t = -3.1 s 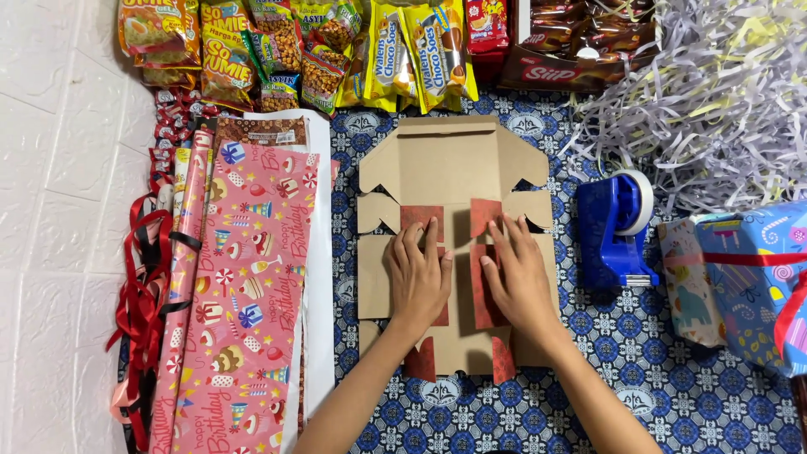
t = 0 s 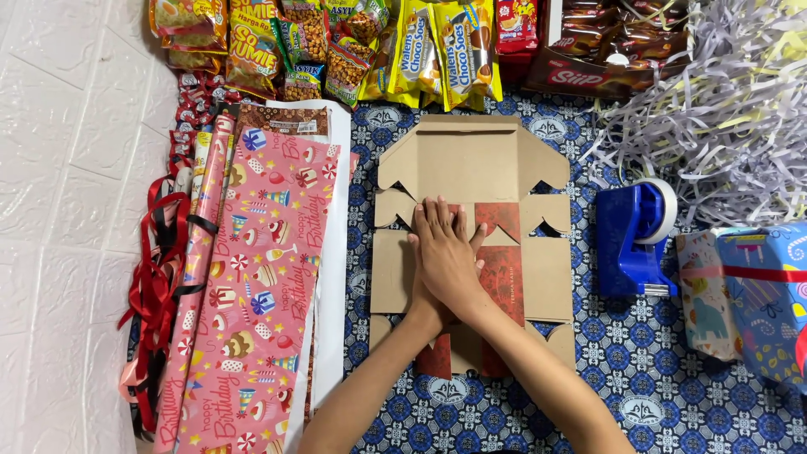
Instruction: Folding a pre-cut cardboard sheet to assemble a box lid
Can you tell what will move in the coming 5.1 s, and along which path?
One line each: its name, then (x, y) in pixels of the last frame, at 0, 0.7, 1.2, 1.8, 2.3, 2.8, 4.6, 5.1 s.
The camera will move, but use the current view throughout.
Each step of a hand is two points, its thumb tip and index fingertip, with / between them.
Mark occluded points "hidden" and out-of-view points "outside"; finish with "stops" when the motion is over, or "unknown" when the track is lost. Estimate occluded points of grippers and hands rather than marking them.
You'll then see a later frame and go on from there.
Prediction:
left hand: (477, 265)/(479, 230) (483, 279)/(469, 250) (402, 201)/(380, 180) (471, 219)/(456, 185) (478, 227)/(480, 191) (476, 228)/(477, 191) (472, 230)/(466, 195) (474, 228)/(466, 194)
right hand: (484, 260)/(478, 219) (442, 243)/(441, 235) (586, 200)/(578, 182) (493, 210)/(491, 181) (487, 198)/(496, 172) (484, 192)/(500, 168) (406, 175)/(416, 148) (456, 218)/(454, 174)

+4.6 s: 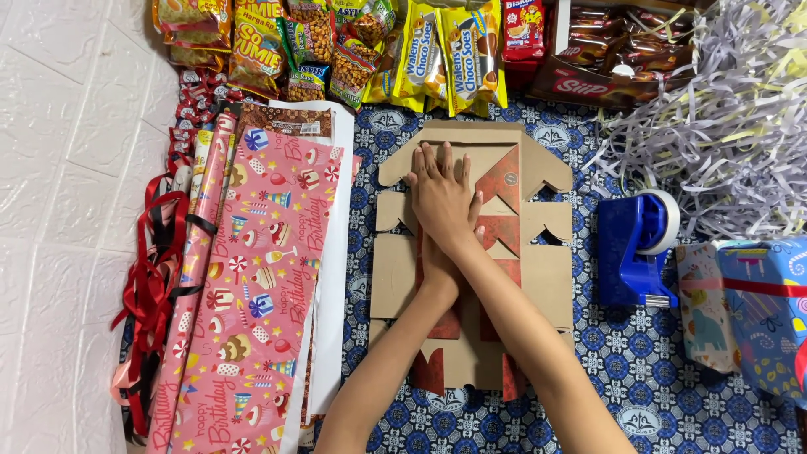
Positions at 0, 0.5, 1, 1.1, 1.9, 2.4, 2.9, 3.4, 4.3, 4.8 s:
left hand: (472, 235)/(468, 199) (475, 233)/(468, 199) (479, 227)/(465, 188) (470, 228)/(469, 189) (396, 314)/(414, 297) (413, 327)/(409, 290) (426, 326)/(419, 288) (405, 317)/(414, 285) stops
right hand: (408, 178)/(419, 151) (459, 223)/(459, 179) (450, 219)/(455, 204) (476, 227)/(477, 222) (561, 341)/(549, 307) (513, 393)/(527, 315) (534, 316)/(542, 286) (417, 358)/(424, 328) (419, 343)/(420, 320) (423, 330)/(425, 312)

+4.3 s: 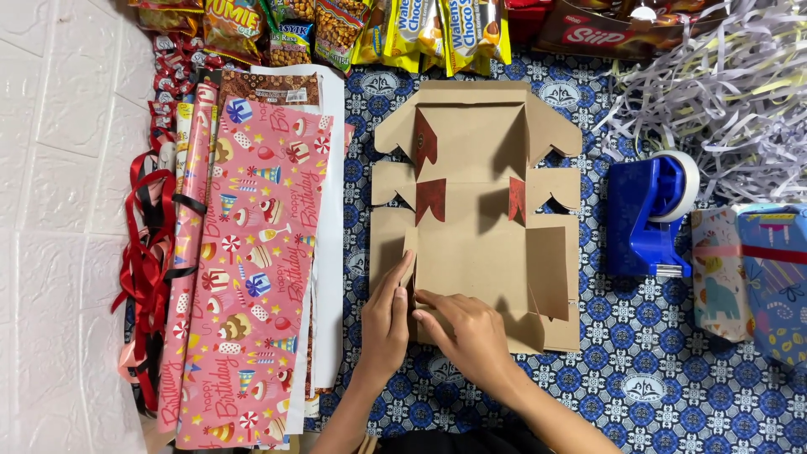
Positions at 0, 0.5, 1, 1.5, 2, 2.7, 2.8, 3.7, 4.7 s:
left hand: (401, 288)/(411, 254) (404, 290)/(415, 256) (410, 294)/(420, 257) (424, 297)/(421, 256) stops
right hand: (419, 315)/(420, 291) (422, 301)/(424, 283) (423, 289)/(437, 287) (479, 301)/(480, 284) (517, 304)/(542, 298) (548, 287)/(557, 256) (554, 294)/(561, 259) (556, 304)/(556, 264) (548, 285)/(550, 275)

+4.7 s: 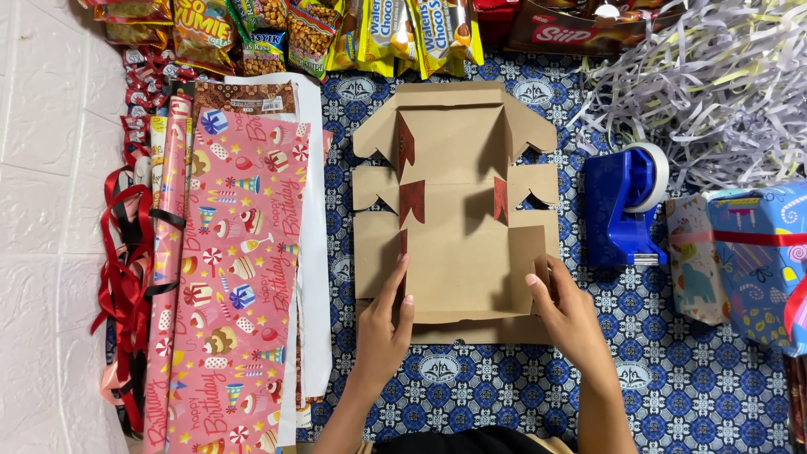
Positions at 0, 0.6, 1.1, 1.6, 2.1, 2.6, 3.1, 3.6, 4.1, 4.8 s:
red-and-brown pre-cut cardboard box: (455, 221) (456, 220) (454, 220) (454, 219) (470, 218) (480, 187) (478, 197) (463, 213) stops
left hand: (411, 297)/(405, 258) (411, 298)/(406, 258) (368, 255)/(359, 216) (418, 231)/(403, 204) (422, 232)/(406, 196) (434, 187)/(407, 157) (417, 177)/(406, 155) (425, 190)/(409, 158) (428, 192)/(412, 165) (401, 205)/(396, 172)
right hand: (531, 279)/(533, 269) (532, 280)/(517, 256) (548, 241)/(540, 213) (521, 220)/(513, 195) (532, 214)/(530, 183) (548, 172)/(535, 173) (542, 179)/(551, 159) (504, 193)/(509, 159) (503, 195)/(504, 166) (427, 243)/(417, 232)

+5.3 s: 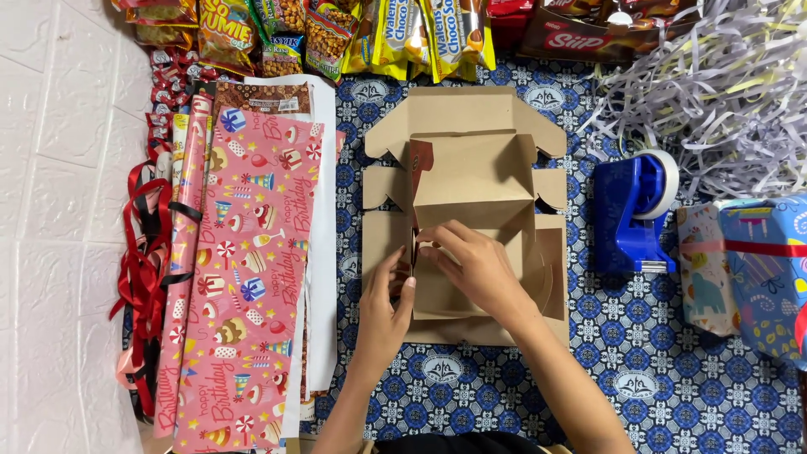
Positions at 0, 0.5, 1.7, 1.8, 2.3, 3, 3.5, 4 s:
right hand: (426, 248)/(422, 241) (430, 243)/(425, 236) (438, 234)/(441, 227) (439, 234)/(442, 229) (424, 248)/(423, 241) (419, 257)/(421, 255) (415, 261)/(414, 254) (416, 270)/(417, 270)

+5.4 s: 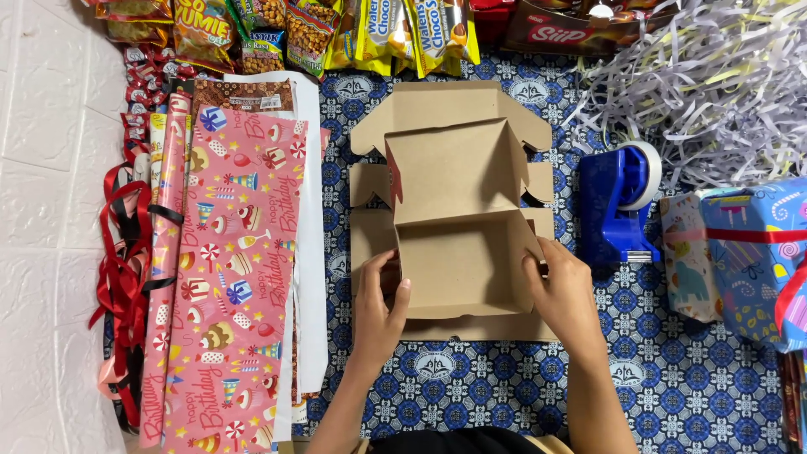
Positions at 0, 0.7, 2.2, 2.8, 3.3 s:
right hand: (530, 253)/(532, 240) (533, 251)/(527, 231) (528, 245)/(515, 215) (518, 255)/(513, 229) (516, 258)/(516, 232)

